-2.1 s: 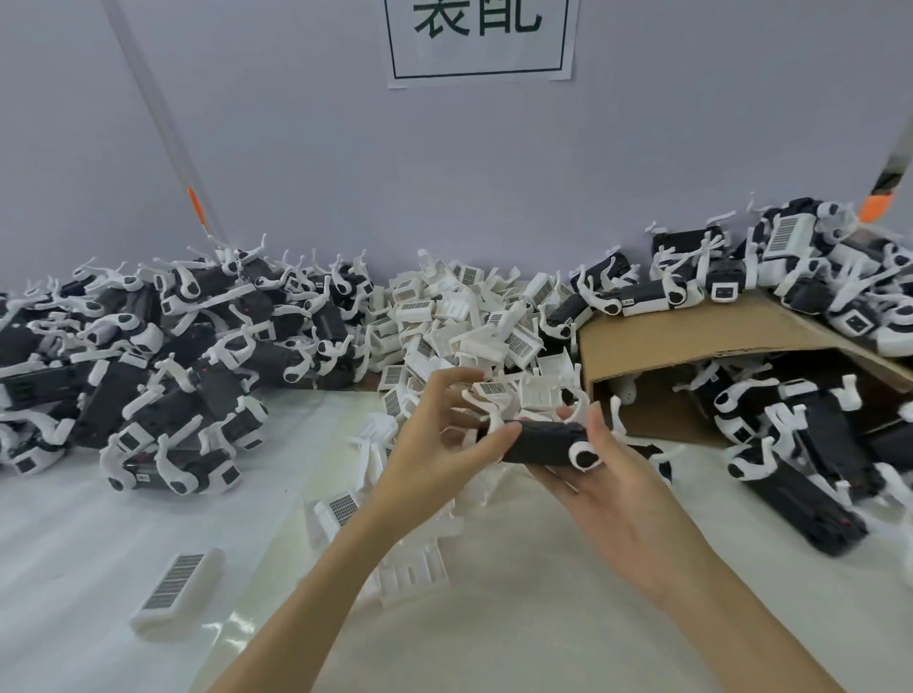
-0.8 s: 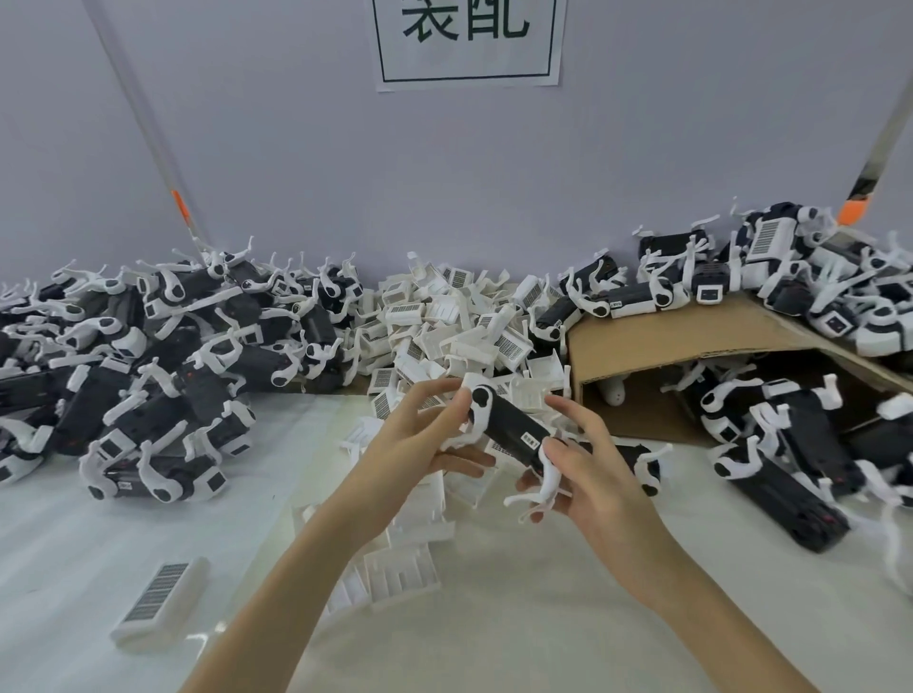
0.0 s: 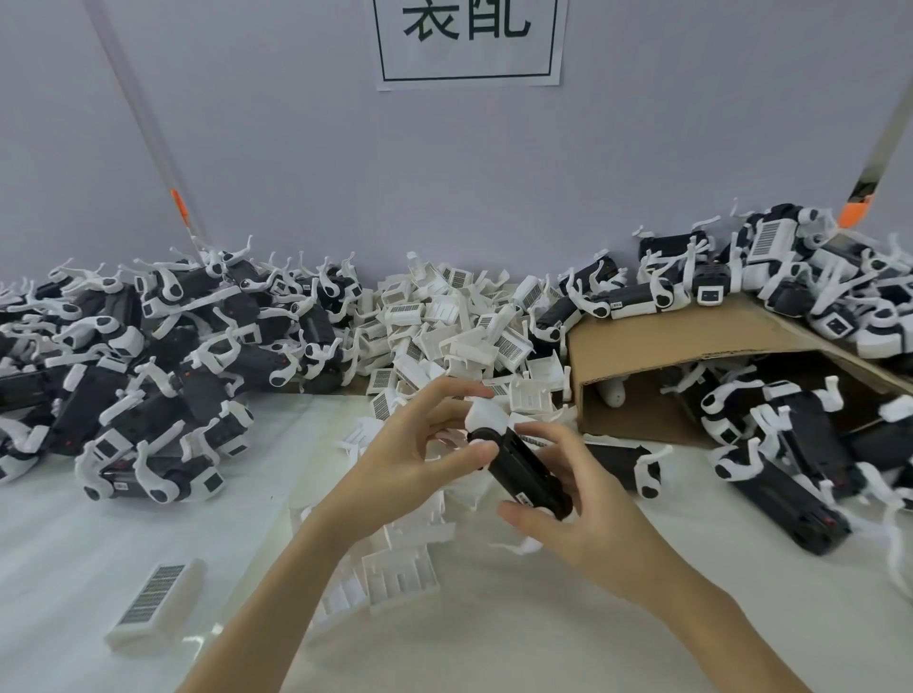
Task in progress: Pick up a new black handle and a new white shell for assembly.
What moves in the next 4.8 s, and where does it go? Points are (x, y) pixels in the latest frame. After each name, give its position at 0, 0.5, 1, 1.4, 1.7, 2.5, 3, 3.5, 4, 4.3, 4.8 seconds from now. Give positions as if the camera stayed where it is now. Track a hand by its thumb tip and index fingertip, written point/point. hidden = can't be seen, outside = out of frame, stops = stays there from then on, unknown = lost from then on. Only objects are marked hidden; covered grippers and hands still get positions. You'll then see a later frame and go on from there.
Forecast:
black handle with white legs: (519, 464) (533, 458) (527, 459) (489, 431) (496, 437) (452, 457) (462, 440) (454, 411) (408, 392) (411, 395) (494, 468)
white shell with barcode: hidden hidden hidden hidden hidden hidden hidden hidden (487, 477) (532, 444) (537, 439)
left hand: (492, 444)/(489, 396) (542, 492)/(531, 409) (512, 435)/(523, 389) (498, 453)/(468, 386) (476, 411)/(478, 384) (465, 379)/(460, 387) (441, 362)/(456, 366) (422, 367)/(417, 381) (367, 359)/(370, 379) (373, 360)/(375, 380) (483, 395)/(476, 425)
right hand: (496, 505)/(513, 426) (515, 490)/(515, 437) (506, 490)/(517, 429) (503, 489)/(528, 402) (546, 432)/(539, 436) (459, 519)/(464, 458) (505, 470)/(501, 460) (544, 454)/(505, 451) (486, 496)/(490, 485) (527, 460)/(539, 429) (533, 440)/(524, 407)

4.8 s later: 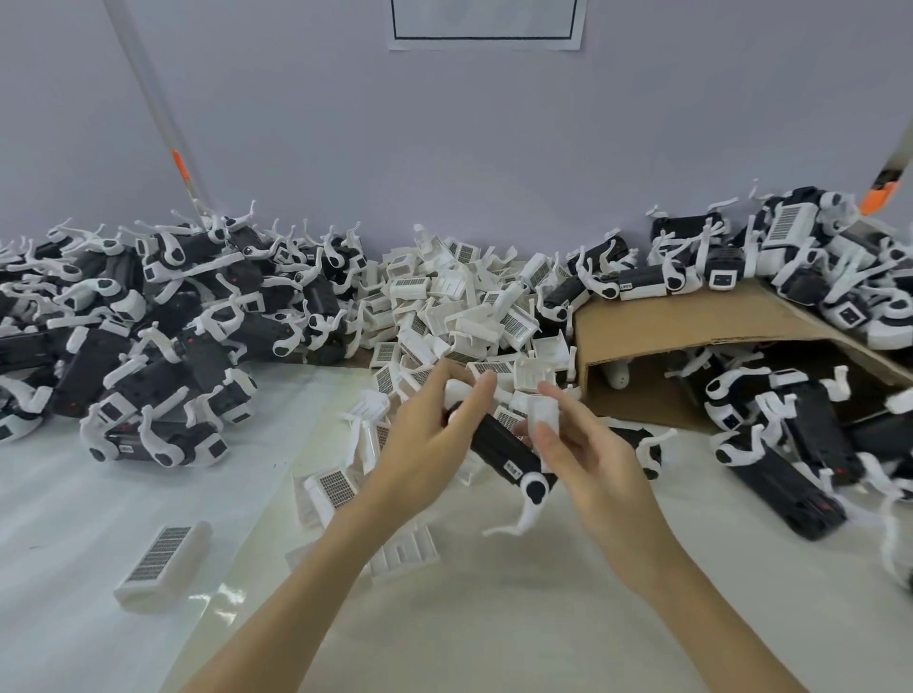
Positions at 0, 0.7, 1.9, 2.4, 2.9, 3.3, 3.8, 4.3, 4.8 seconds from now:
black handle with white legs: (498, 444) (528, 444) (519, 421) (521, 422) (534, 438) (513, 420) (513, 416) (501, 410) (490, 423)
white shell with barcode: (542, 417) (534, 429) (524, 426) (526, 432) (545, 433) (534, 412) (525, 406) (517, 400) (502, 420)
left hand: (490, 372)/(482, 402) (523, 449)/(528, 403) (523, 416)/(494, 359) (523, 429)/(505, 406) (543, 450)/(511, 390) (546, 436)/(493, 387) (557, 439)/(507, 382) (450, 344)/(477, 371) (492, 380)/(478, 383)
right hand: (539, 419)/(530, 385) (514, 465)/(535, 418) (521, 445)/(530, 398) (535, 433)/(543, 391) (566, 413)/(545, 391) (514, 457)/(539, 376) (511, 472)/(520, 394) (539, 423)/(521, 415) (499, 448)/(502, 449)

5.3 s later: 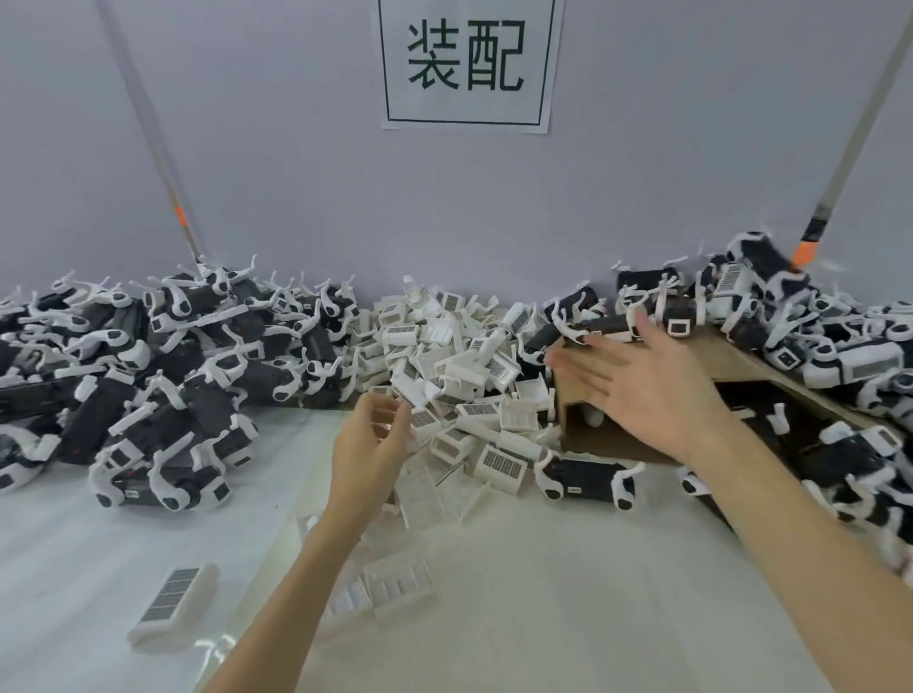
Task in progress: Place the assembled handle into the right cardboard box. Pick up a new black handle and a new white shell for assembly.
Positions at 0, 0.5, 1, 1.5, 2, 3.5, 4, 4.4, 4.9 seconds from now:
black handle with white legs: hidden (326, 373) (386, 337) (519, 426) (492, 441) (510, 440) (515, 434) (509, 444) (505, 445)
left hand: (404, 398)/(405, 406) (358, 420)/(357, 406) (405, 336)/(402, 319) (479, 407)/(483, 408) (474, 424)/(439, 386) (482, 436)/(486, 415) (489, 435)/(503, 427) (480, 414)/(506, 427) (459, 410)/(500, 427)
right hand: (625, 308)/(573, 341) (567, 405)/(528, 405) (557, 409)/(522, 413) (548, 410)/(498, 418) (518, 430)/(497, 422) (519, 433)/(530, 409) (499, 458)/(512, 410) (500, 472)/(494, 424) (511, 472)/(501, 414)

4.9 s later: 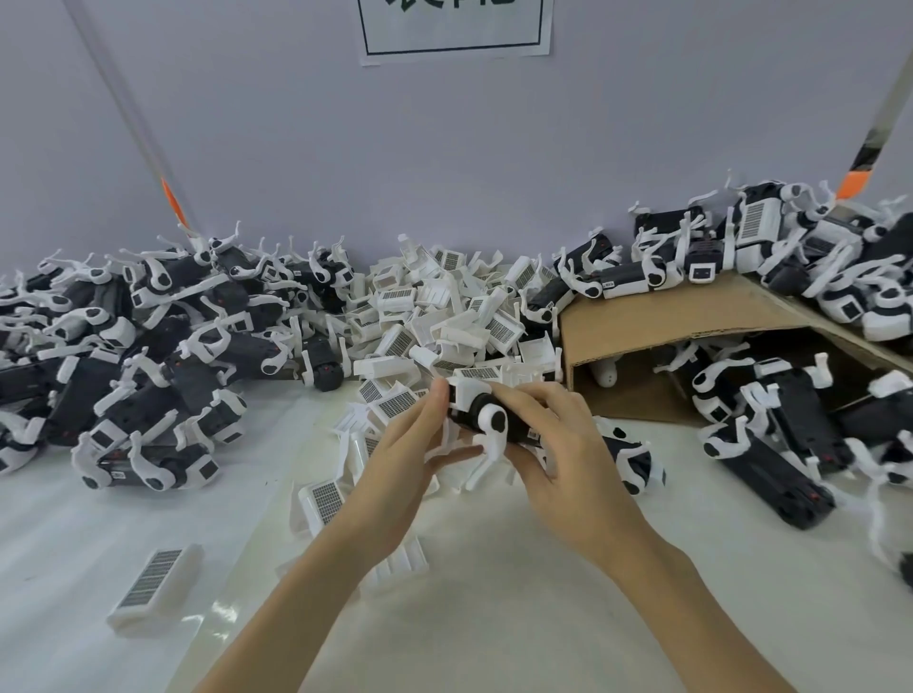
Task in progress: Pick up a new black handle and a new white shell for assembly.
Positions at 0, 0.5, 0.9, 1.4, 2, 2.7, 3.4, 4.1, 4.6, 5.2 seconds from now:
black handle with white legs: (494, 413) (470, 413) (456, 416) (412, 442) (438, 413) (415, 455) (438, 473) (461, 478) (461, 473) (467, 469)
white shell with barcode: hidden hidden hidden hidden hidden (498, 495) (532, 440) (502, 435) (493, 434) (513, 423)
left hand: (441, 376)/(491, 393) (429, 368)/(464, 403) (395, 355)/(440, 378) (323, 357)/(404, 406) (388, 358)/(417, 378) (355, 363)/(400, 401) (387, 370)/(426, 414) (396, 376)/(446, 400) (395, 377)/(445, 403) (424, 381)/(453, 422)
right hand: (508, 441)/(492, 379) (507, 406)/(502, 398) (485, 451)/(496, 381) (439, 501)/(453, 416) (472, 434)/(479, 396) (471, 498)/(466, 472) (505, 417)/(506, 405) (493, 445)/(500, 428) (488, 439)/(509, 438) (512, 436)/(507, 415)

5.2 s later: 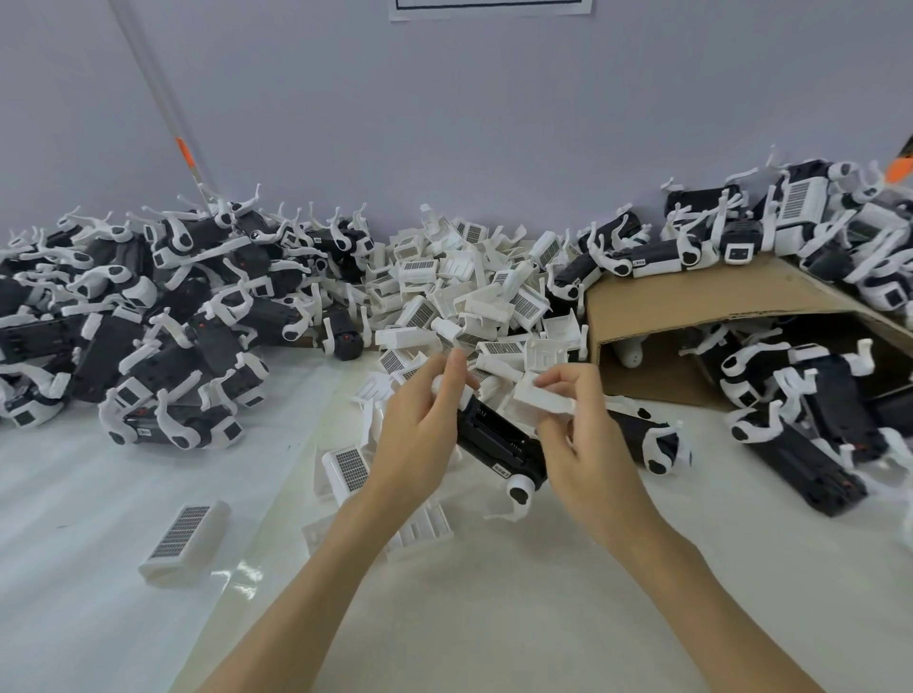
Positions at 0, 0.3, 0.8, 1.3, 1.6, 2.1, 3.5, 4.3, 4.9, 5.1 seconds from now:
black handle with white legs: (496, 440) (487, 434) (494, 426) (486, 435) (506, 421) (524, 415) (514, 384) (504, 389) (490, 400) (514, 357)
white shell with barcode: (544, 397) (497, 418) (500, 414) (483, 420) (513, 399) (525, 399) (506, 394) (505, 403) (499, 415) (515, 354)
left hand: (458, 349)/(482, 393) (445, 346)/(470, 387) (446, 346)/(469, 388) (435, 341)/(459, 390) (508, 390)/(499, 353) (505, 421)/(507, 371) (490, 380)/(478, 350) (496, 383)/(481, 360) (497, 395)/(478, 363) (443, 348)/(454, 346)
right hand: (541, 410)/(538, 388) (469, 457)/(479, 385) (482, 431)/(477, 386) (469, 458)/(471, 380) (495, 437)/(507, 368) (503, 431)/(529, 374) (531, 406)/(548, 339) (515, 409)/(524, 356) (501, 429)/(494, 388) (536, 363)/(527, 357)

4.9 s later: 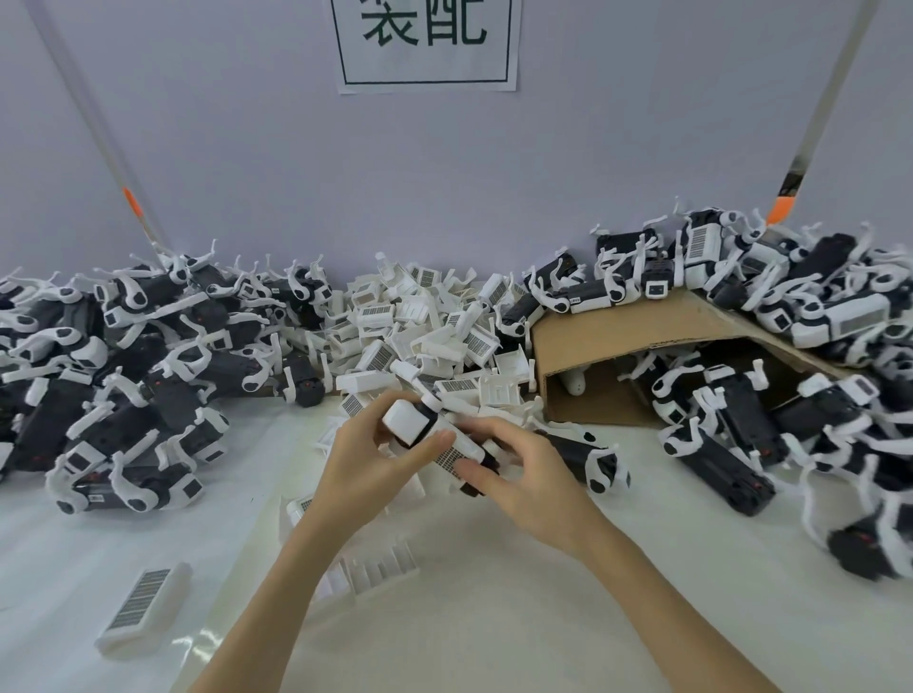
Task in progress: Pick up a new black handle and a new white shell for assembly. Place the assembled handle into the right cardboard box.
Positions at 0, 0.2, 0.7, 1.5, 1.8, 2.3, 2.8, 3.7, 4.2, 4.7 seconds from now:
black handle with white legs: (442, 439) (462, 397) (838, 227) hidden hidden hidden hidden hidden hidden hidden
white shell with barcode: (455, 450) (467, 393) hidden hidden hidden hidden hidden hidden hidden hidden
black handle with white legs: (302, 379) (302, 379) (302, 379) (303, 371) (306, 365) (471, 405) (471, 409) (466, 415) (458, 397) (475, 426)
left hand: (451, 432)/(433, 404) (399, 393)/(411, 389) (426, 425)/(426, 433) (321, 382)/(314, 374) (343, 362)/(304, 369) (447, 388)/(427, 383) (437, 399)/(413, 365) (425, 409)/(435, 399) (413, 388)/(461, 412) (429, 399)/(458, 413)
right hand: (458, 463)/(449, 425) (485, 400)/(478, 395) (560, 352)/(531, 356) (513, 395)/(486, 409) (513, 400)/(487, 412) (504, 392)/(469, 401) (504, 392)/(494, 378) (503, 398)/(484, 398) (483, 434)/(460, 420) (459, 459)/(464, 417)

